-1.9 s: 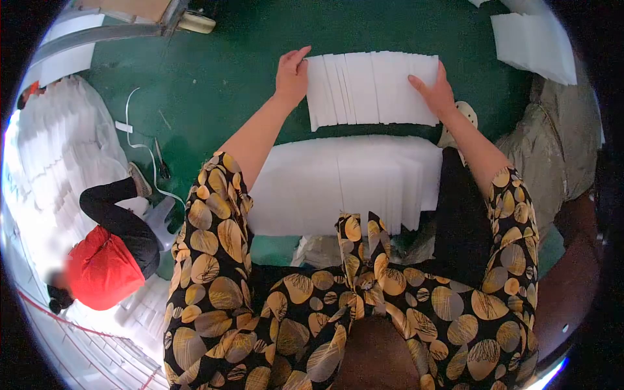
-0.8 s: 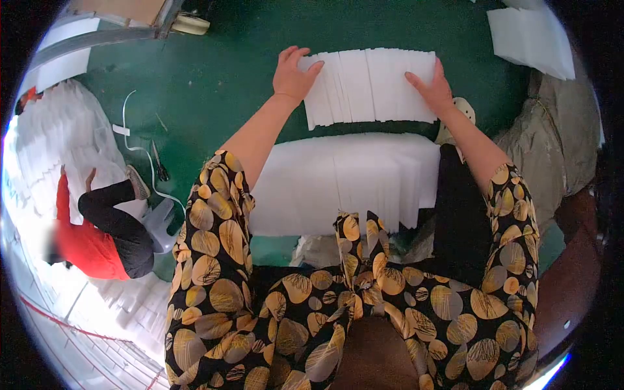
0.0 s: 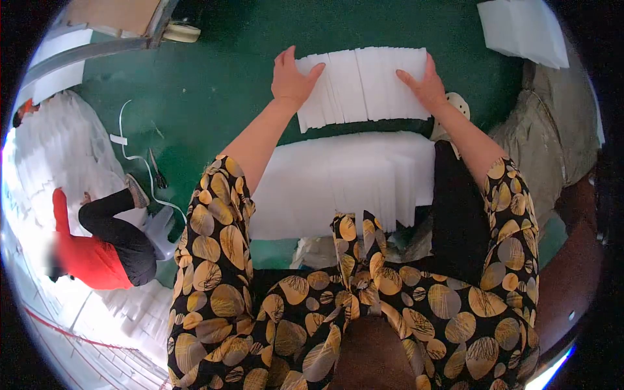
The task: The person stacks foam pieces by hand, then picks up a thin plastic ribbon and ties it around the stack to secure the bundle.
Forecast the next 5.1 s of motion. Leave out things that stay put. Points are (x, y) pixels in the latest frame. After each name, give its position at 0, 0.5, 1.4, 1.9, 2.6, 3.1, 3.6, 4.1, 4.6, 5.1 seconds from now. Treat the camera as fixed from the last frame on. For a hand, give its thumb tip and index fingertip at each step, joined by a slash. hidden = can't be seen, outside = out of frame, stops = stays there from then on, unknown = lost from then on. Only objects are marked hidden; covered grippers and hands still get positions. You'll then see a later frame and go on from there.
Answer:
small stack of white foam pieces: (312, 93) (315, 93) (316, 96) (326, 92) (324, 94) (323, 95) (322, 95) (297, 98) (326, 89) (405, 62)
short row of white foam pieces: (373, 85) (376, 84) (401, 80) (437, 68) (428, 68) (387, 39) (326, 14) stops
left hand: (323, 67)/(291, 48) (331, 69)/(286, 47) (319, 71)/(278, 48) stops
right hand: (399, 73)/(425, 53) (399, 72)/(427, 53) (351, 107)/(342, 101) (387, 100)/(385, 88) (468, 67)/(464, 80) (426, 24)/(449, 26) (341, 95)/(348, 84) (309, 82)/(311, 82) (345, 66)/(345, 70) (395, 35)/(415, 37)

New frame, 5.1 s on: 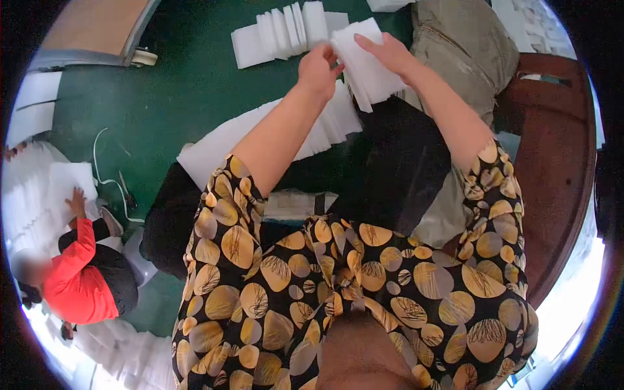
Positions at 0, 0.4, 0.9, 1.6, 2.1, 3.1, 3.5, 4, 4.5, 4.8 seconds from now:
small stack of white foam pieces: (368, 64) (364, 53) (356, 61) (349, 68) (347, 68) (339, 74) (345, 82) (359, 83) stops
long row of white foam pieces: (261, 132) (261, 132) (295, 129) (302, 133) (302, 132) (284, 135) (270, 111) (284, 102) (284, 102) (281, 110)
left hand: (329, 42)/(340, 43) (344, 56)/(348, 57) (343, 89)/(348, 76) (356, 86)/(374, 76) (355, 86)/(369, 76) (315, 114)/(321, 96) (323, 111)/(330, 83) (342, 117)/(356, 85) (353, 118)/(358, 82) (358, 119)/(357, 83)
right hand: (357, 40)/(376, 41) (352, 52)/(371, 25) (345, 61)/(356, 33) (338, 69)/(349, 43) (337, 69)/(348, 41) (333, 74)/(340, 58) (345, 87)/(339, 67) (353, 66)/(353, 70) (357, 60)/(369, 65) (358, 54)/(362, 65)

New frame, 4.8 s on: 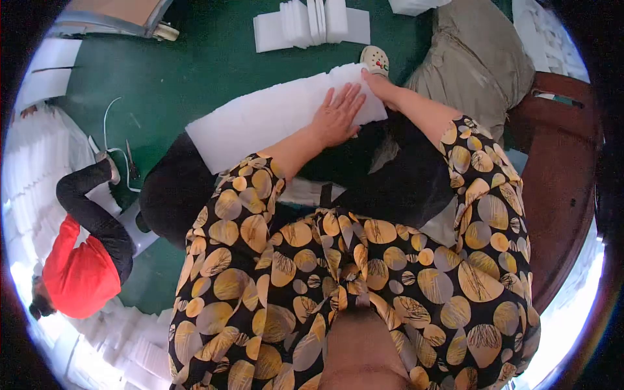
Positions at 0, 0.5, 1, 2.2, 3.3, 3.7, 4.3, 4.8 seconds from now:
long row of white foam pieces: (285, 114) (291, 113) (290, 113) (188, 66) (223, 97) (215, 98) (215, 74) (215, 78)
left hand: (358, 130)/(358, 95) (236, 91)/(211, 83) (209, 134)/(201, 142) (102, 145)/(120, 131) (158, 155)/(169, 156) (143, 155)/(157, 152) (158, 136)/(165, 144) (168, 131)/(170, 138)
right hand: (361, 68)/(364, 80) (366, 64)/(365, 78) (360, 72)/(362, 82) outside (291, 30)/(299, 34) (265, 22)/(276, 43) (274, 27)/(300, 16) (259, 41)/(275, 29)

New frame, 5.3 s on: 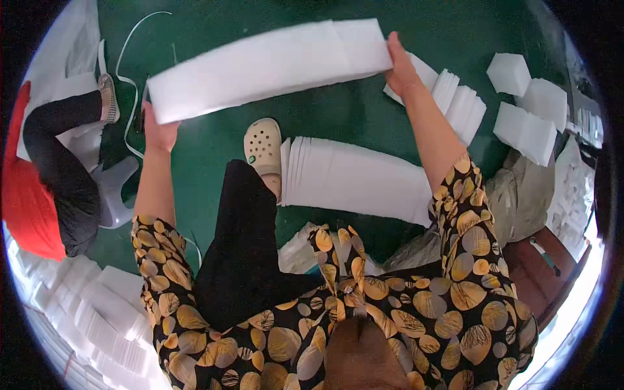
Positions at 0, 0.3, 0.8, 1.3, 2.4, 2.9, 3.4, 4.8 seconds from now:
long row of white foam pieces: (271, 65) (274, 70) (270, 71) (266, 70) (344, 113) (374, 126) (369, 137) (364, 163)
left hand: (144, 103)/(166, 91) (173, 104)/(178, 96) (173, 98)/(184, 97) (146, 98)/(169, 96) (235, 82)/(237, 83) (303, 75)/(302, 80) (299, 97)/(305, 104) (288, 115)/(297, 125)
right hand: (394, 34)/(369, 38) (362, 51)/(382, 42) (335, 52)/(381, 33) (374, 28)/(358, 39) (459, 142)/(454, 134) (468, 163)/(450, 152) (454, 167)/(442, 159) (428, 169)/(418, 166)

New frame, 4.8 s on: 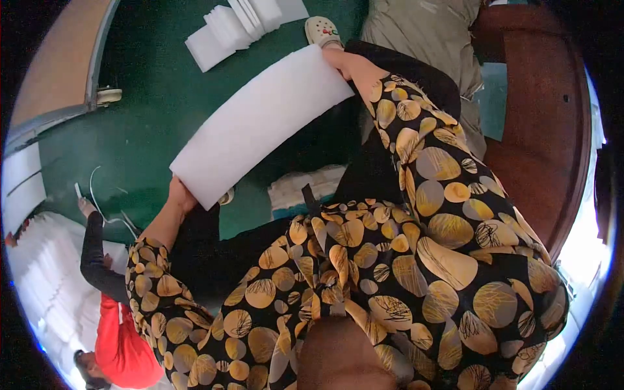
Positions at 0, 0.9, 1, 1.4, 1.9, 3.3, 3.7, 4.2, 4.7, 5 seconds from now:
long row of white foam pieces: (259, 120) (261, 133) (264, 135) (283, 161) (283, 169) (263, 172) (247, 170) (243, 178) (242, 152) (253, 149)
left hand: (183, 165)/(199, 159) (186, 164)/(203, 158) (187, 165)/(205, 159) (205, 188)/(219, 181) (203, 194)/(217, 186) (197, 198)/(210, 193) (182, 200)/(195, 196) (177, 202)/(191, 198) (167, 181)/(183, 179) (177, 184)/(191, 183)
right hand: (306, 53)/(298, 62) (314, 66)/(308, 75) (318, 67)/(311, 76) (337, 92)/(331, 100) (339, 87)/(333, 94) (326, 77)/(323, 93) (312, 62)/(311, 78) (300, 51)/(300, 68) (301, 42)/(297, 62) (314, 46)/(308, 66)

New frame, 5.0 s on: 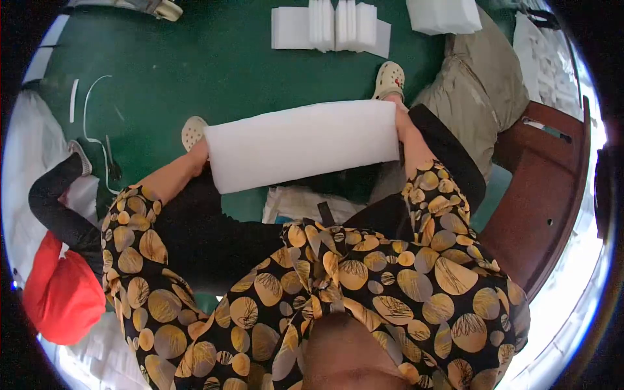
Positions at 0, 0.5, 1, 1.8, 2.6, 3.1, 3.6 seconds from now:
long row of white foam pieces: (304, 144) (283, 143) (293, 132) (282, 134) stops
thin white plastic ribbon: (181, 127) (181, 127) (181, 127) (97, 177) (218, 118) (297, 111) (255, 92)
left hand: (221, 133)/(230, 139) (210, 137)/(219, 144) (132, 193)/(130, 196) (142, 164)/(142, 163) (105, 187)/(103, 188) (245, 104)/(262, 101) (187, 126)/(177, 123)
right hand: (387, 94)/(371, 103) (368, 95)/(371, 100) (389, 79)/(391, 86) (329, 36)/(330, 28) (344, 28)/(328, 28) (299, 88)/(286, 90) (316, 55)/(308, 61)

